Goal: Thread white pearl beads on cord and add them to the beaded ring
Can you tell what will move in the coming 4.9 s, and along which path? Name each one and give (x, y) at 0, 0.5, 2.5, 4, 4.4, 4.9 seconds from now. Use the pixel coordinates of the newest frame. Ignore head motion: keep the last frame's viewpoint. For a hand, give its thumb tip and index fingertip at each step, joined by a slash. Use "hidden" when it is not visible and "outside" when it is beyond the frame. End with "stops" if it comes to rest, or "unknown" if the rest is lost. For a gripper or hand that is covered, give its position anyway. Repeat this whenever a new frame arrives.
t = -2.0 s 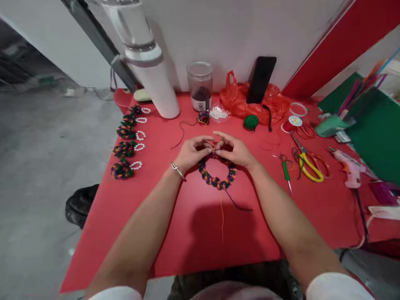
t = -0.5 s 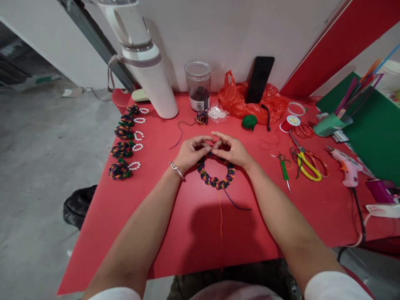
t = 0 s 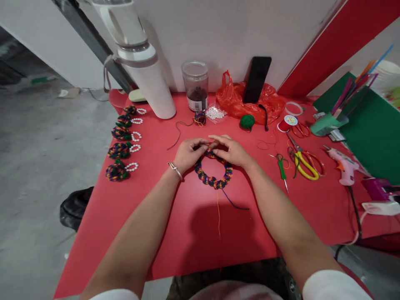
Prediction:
multicolored braided yarn ring: (214, 170) (211, 167) (213, 174) (214, 173) (214, 174) (220, 176)
left hand: (208, 148)/(210, 144) (203, 144)/(207, 144) (198, 154)/(198, 155) (225, 194)/(223, 166) (235, 199)/(229, 173) (214, 157)/(215, 151)
right hand: (214, 151)/(206, 138) (221, 138)/(217, 130) (205, 158)/(200, 140) (237, 170)/(233, 166) (230, 177)/(222, 176) (236, 161)/(231, 154)

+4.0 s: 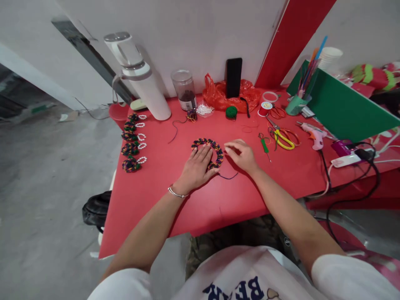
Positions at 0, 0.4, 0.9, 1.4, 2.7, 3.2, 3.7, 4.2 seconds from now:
multicolored braided yarn ring: (208, 154) (208, 156) (214, 158) (217, 157) stops
left hand: (219, 169)/(214, 149) (227, 171)/(220, 154) (206, 143)/(206, 138) (217, 142)/(216, 139) stops
right hand: (225, 148)/(222, 146) (221, 157)/(215, 157) (224, 144)/(220, 138) (219, 142)/(214, 131) (219, 141)/(214, 131) (219, 144)/(213, 132) stops

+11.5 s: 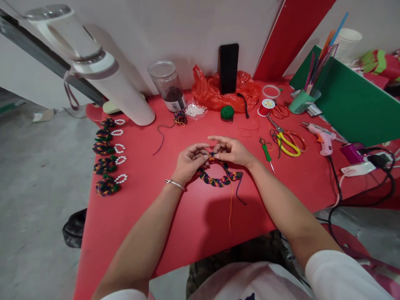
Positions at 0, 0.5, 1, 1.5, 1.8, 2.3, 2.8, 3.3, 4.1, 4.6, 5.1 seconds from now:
multicolored braided yarn ring: (216, 171) (217, 171) (218, 171) (217, 170) (216, 169) (216, 169) (214, 166) (213, 163) (206, 173) stops
left hand: (211, 156)/(209, 147) (212, 156)/(210, 147) (213, 156)/(209, 145) (215, 159)/(210, 144) (214, 159)/(210, 144) (214, 159)/(210, 145) (211, 156)/(207, 143) (199, 148)/(199, 146) (210, 180)/(210, 161) (218, 167)/(220, 156) (211, 168)/(219, 157)
right hand: (215, 157)/(206, 139) (214, 157)/(207, 139) (215, 157)/(207, 139) (216, 156)/(207, 138) (216, 156)/(208, 138) (216, 157)/(208, 138) (216, 158)/(206, 140) (211, 153)/(207, 139) (212, 172)/(209, 163) (229, 173)/(224, 173) (217, 186)/(214, 181)

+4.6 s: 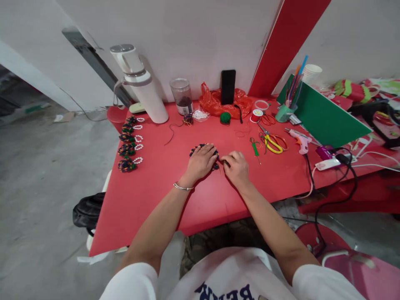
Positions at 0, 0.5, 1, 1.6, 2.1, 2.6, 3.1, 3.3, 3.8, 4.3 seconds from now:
multicolored braided yarn ring: (205, 158) (204, 160) (204, 160) (203, 159) (202, 160) (199, 161) (199, 162) (199, 163) (197, 165) (193, 161)
left hand: (215, 156)/(217, 149) (210, 157)/(217, 150) (208, 162)/(215, 151) (213, 161)/(218, 158) (212, 168)/(217, 158) (210, 172)/(218, 164) (207, 166)/(214, 163) (207, 167)/(213, 166) (212, 173)/(218, 173) (212, 174)/(221, 167)
right hand: (224, 160)/(220, 161) (214, 169)/(211, 165) (224, 161)/(218, 161) (227, 161)/(219, 157) (212, 170)/(212, 164) (217, 167)/(211, 170) (216, 169)/(212, 171) (217, 169)/(211, 171) (215, 160)/(206, 160) (195, 166)/(186, 158)

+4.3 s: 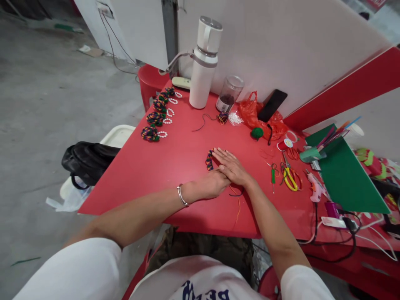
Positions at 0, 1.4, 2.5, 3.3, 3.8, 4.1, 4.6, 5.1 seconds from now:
multicolored braided yarn ring: (219, 163) (217, 154) (215, 154) (215, 154) (216, 154) (217, 152) (214, 152) (214, 152)
left hand: (229, 183)/(240, 180) (227, 161)/(226, 141) (206, 135)/(206, 126) (209, 146)/(212, 145) (215, 150)/(219, 143) (213, 139)/(213, 139) (220, 141)/(219, 138) (218, 141)/(219, 139)
right hand: (219, 168)/(211, 155) (241, 153)/(237, 147) (238, 154)/(233, 151) (227, 160)/(221, 156) (228, 155)/(223, 147) (231, 147)/(225, 143) (226, 150)/(219, 147) (225, 149)/(220, 144)

